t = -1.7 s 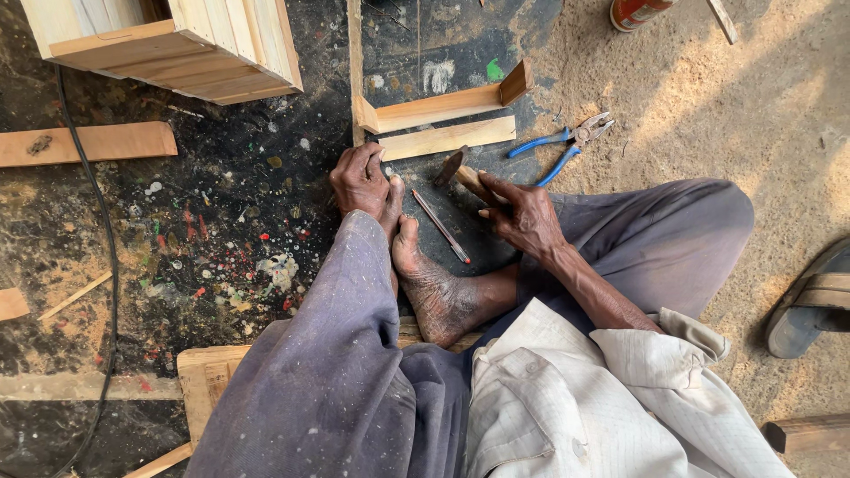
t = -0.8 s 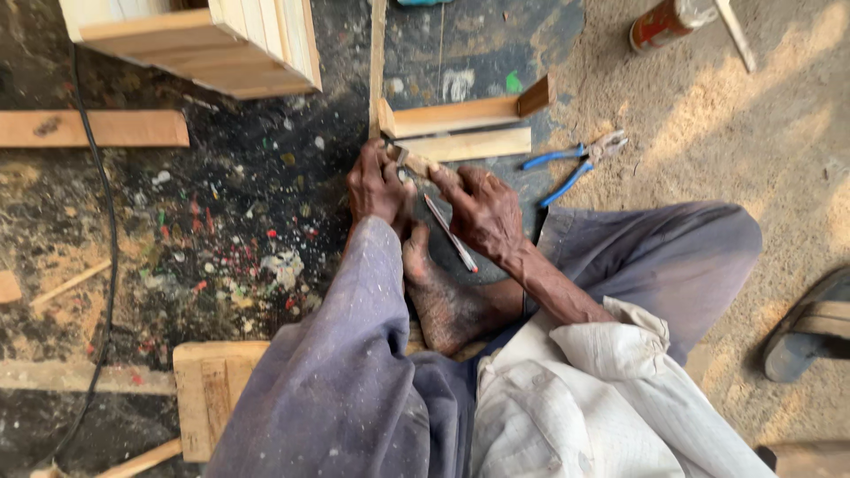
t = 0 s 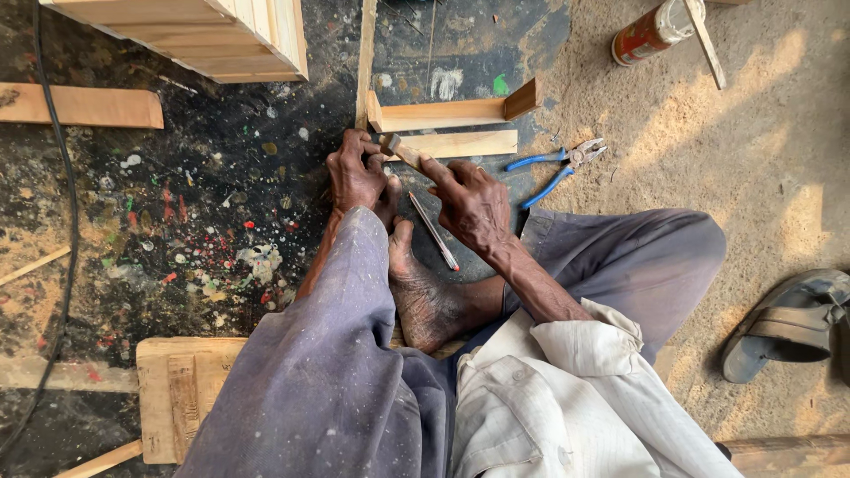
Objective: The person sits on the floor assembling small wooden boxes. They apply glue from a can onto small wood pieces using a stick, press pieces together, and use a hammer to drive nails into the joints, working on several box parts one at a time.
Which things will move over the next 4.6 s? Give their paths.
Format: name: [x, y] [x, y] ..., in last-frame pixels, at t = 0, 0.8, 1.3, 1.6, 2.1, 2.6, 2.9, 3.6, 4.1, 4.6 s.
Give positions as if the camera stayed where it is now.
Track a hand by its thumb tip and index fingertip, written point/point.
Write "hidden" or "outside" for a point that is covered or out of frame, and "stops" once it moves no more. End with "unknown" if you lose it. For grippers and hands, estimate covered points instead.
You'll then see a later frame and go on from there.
hammer with wooden handle: [417, 159] [407, 160] [475, 206] [483, 210] stops
thin wooden glue stick: [704, 39] [704, 39] [704, 39] [704, 39] [722, 1] [821, 48] [810, 54] [740, 20] [767, 23] [807, 42]
left hand: [375, 154]/[369, 137] [374, 151]/[371, 140] [361, 156]/[359, 149] [357, 159]/[348, 145] [354, 164]/[344, 151] [344, 163]/[331, 149] [353, 165]/[340, 147] [355, 169]/[344, 152] [358, 166]/[347, 150] [363, 165]/[351, 148]
right hand: [435, 192]/[424, 158] [432, 193]/[416, 161] [491, 227]/[486, 184] [725, 93]/[740, 40] [662, 75]/[652, 52] [702, 77]/[714, 54] [752, 63]/[742, 62] [672, 7]/[668, 15] [709, 11]/[707, 22] [779, 45]/[758, 54]

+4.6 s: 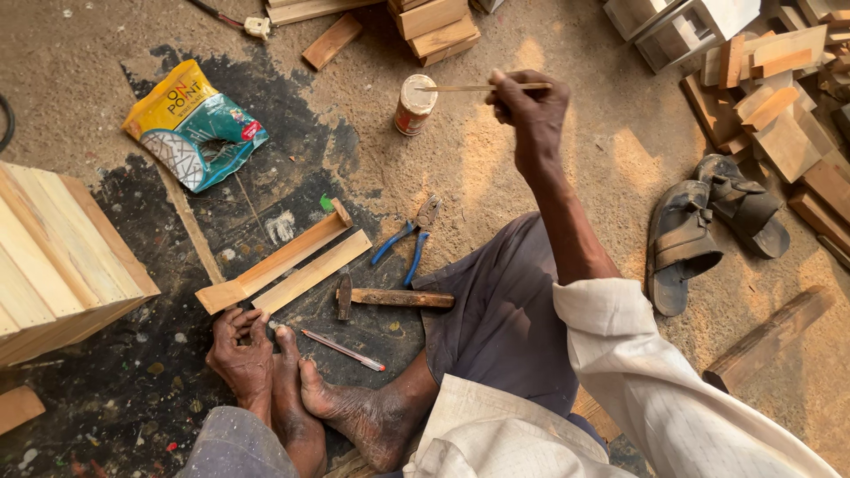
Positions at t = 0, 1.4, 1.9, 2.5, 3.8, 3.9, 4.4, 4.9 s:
thin wooden glue stick: [483, 88] [270, 295] [259, 284] [266, 275] [257, 277] [270, 249] [483, 92] [439, 94]
left hand: [263, 315]/[244, 307] [261, 279]/[239, 263] [260, 276]/[241, 263] [255, 277]/[239, 261] [251, 284]/[240, 265] [247, 287]/[238, 267] [245, 290]/[233, 280] [245, 296]/[233, 285]
right hand: [499, 71]/[493, 81] [345, 286]/[322, 285] [331, 268]/[313, 259] [331, 257]/[318, 250] [326, 259]/[313, 251] [339, 236]/[331, 228] [503, 94]/[504, 87] [430, 82]/[436, 86]

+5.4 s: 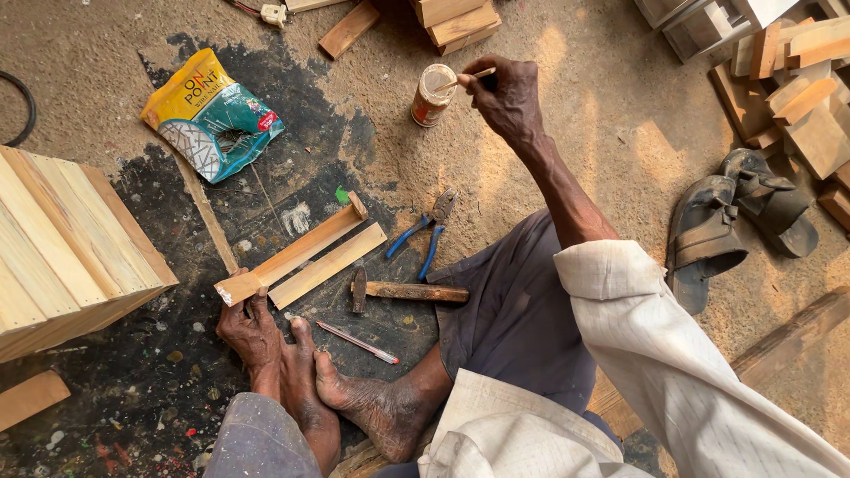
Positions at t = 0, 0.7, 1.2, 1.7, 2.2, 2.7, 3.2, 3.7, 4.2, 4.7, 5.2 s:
thin wooden glue stick: [467, 78] [510, 77] [498, 100] [440, 169] [427, 177] [426, 171] [431, 185] [434, 182] [426, 193] [421, 190] [430, 201]
right hand: [457, 62]/[462, 63] [530, 68]/[529, 69] [546, 112]/[535, 102] [479, 164]/[469, 157] [459, 169]/[449, 164] [461, 166]/[452, 159] [462, 172]/[453, 169] [465, 174]/[459, 170] [464, 196]/[457, 193] [450, 197]/[446, 189] [457, 203]/[452, 196]

